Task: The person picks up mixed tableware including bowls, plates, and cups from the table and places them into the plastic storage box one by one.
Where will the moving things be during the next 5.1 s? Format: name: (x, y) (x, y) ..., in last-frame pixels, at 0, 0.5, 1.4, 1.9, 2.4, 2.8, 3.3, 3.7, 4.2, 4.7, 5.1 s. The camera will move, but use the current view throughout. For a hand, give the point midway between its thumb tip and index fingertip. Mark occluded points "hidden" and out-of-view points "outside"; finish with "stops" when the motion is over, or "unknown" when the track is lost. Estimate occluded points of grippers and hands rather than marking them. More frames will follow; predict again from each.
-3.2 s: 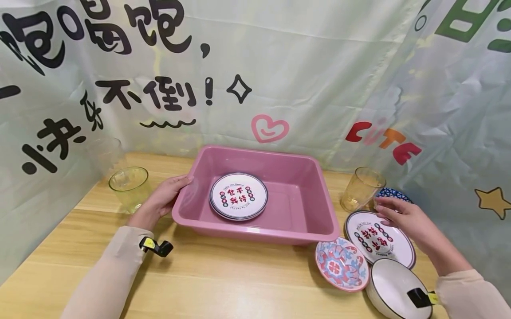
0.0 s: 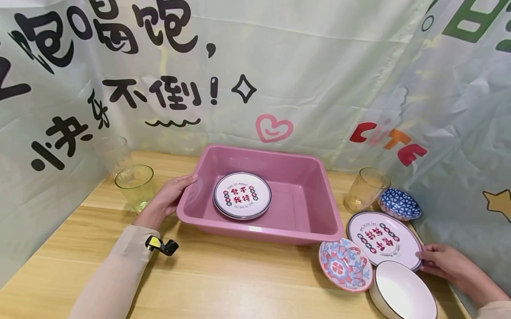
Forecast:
white plate with red Chinese characters: (383, 240) (386, 239) (396, 232) (397, 222) (397, 211) (392, 202) (375, 192) (357, 186) (341, 180) (320, 176) (303, 170)
left hand: (201, 177) (202, 177) (201, 177) (202, 178) (202, 177) (202, 179) (203, 179) (201, 174) (200, 158) (221, 151) (237, 154)
right hand: (422, 257) (427, 249) (436, 233) unknown

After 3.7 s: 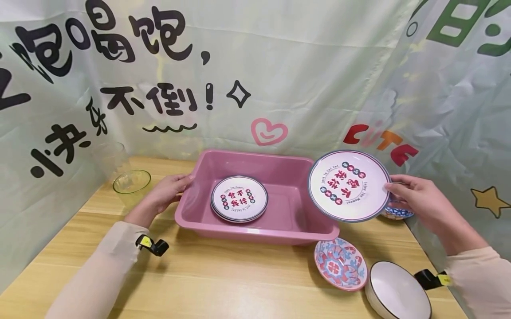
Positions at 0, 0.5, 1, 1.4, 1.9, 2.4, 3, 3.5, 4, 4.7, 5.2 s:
white plate with red Chinese characters: (349, 186) (334, 180) (313, 177) (297, 172) (282, 171) (268, 170) (255, 167) (248, 166) (243, 170) (240, 178) (238, 185)
left hand: (198, 177) (196, 162) (216, 154) (232, 157) (242, 160) (244, 157) (232, 154) (227, 156) (222, 164) (217, 167) (216, 170)
right hand: (391, 182) (373, 178) (350, 174) (334, 170) (317, 170) (302, 168) (287, 164) (280, 163) (273, 168) (269, 179) (269, 185)

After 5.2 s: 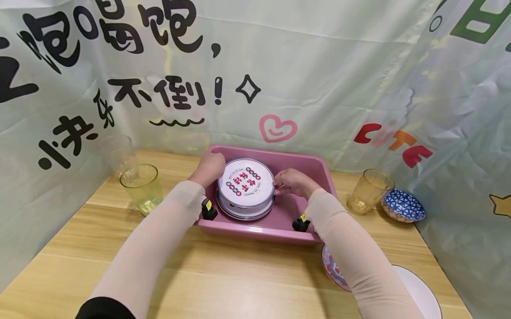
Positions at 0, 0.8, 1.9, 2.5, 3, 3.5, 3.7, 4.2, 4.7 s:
white plate with red Chinese characters: (246, 183) (246, 190) (246, 194) stops
left hand: (224, 166) (227, 174) (226, 179) (225, 178) (225, 174) (231, 172) (232, 170) (221, 161) (205, 164)
right hand: (276, 184) (276, 190) (277, 193) (277, 192) (280, 185) (286, 179) (291, 179) (312, 178) (338, 189)

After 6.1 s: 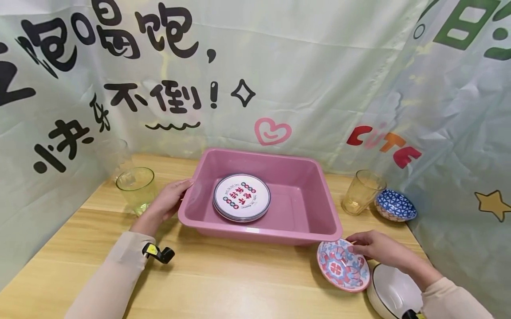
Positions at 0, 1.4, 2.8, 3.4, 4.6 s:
pink and blue floral bowl: (343, 265) (347, 261) (375, 225) (370, 210) (348, 198)
right hand: (354, 248) (362, 249) (398, 219) (394, 207) (365, 195)

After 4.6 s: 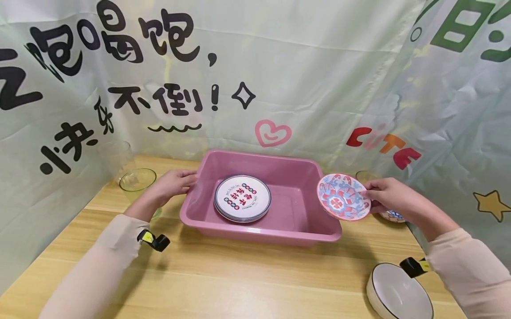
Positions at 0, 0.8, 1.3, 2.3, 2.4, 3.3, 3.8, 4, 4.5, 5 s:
pink and blue floral bowl: (344, 197) (328, 190) (319, 184) (301, 175) (299, 174) (292, 174) (289, 177) (288, 178) (287, 183) (287, 188)
left hand: (202, 174) (245, 158) (269, 160) (295, 167) (293, 167) (282, 166) (278, 169) (277, 170) (276, 174) (274, 181)
right hand: (364, 195) (347, 189) (338, 185) (321, 177) (319, 176) (311, 178) (308, 180) (308, 181) (309, 185) (310, 189)

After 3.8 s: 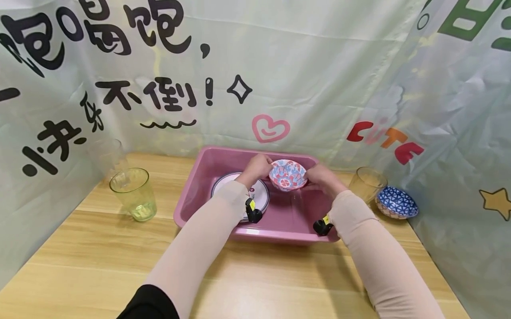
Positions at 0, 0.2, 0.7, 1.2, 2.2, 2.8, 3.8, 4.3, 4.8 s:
pink and blue floral bowl: (287, 175) (287, 176) (286, 181) (286, 186) stops
left hand: (277, 167) (276, 167) (274, 172) (273, 178) (272, 177) (274, 174) (259, 163) (240, 158) (220, 158)
right hand: (308, 178) (308, 179) (309, 183) (309, 187) (307, 184) (312, 183) (318, 171) (328, 168) (347, 177)

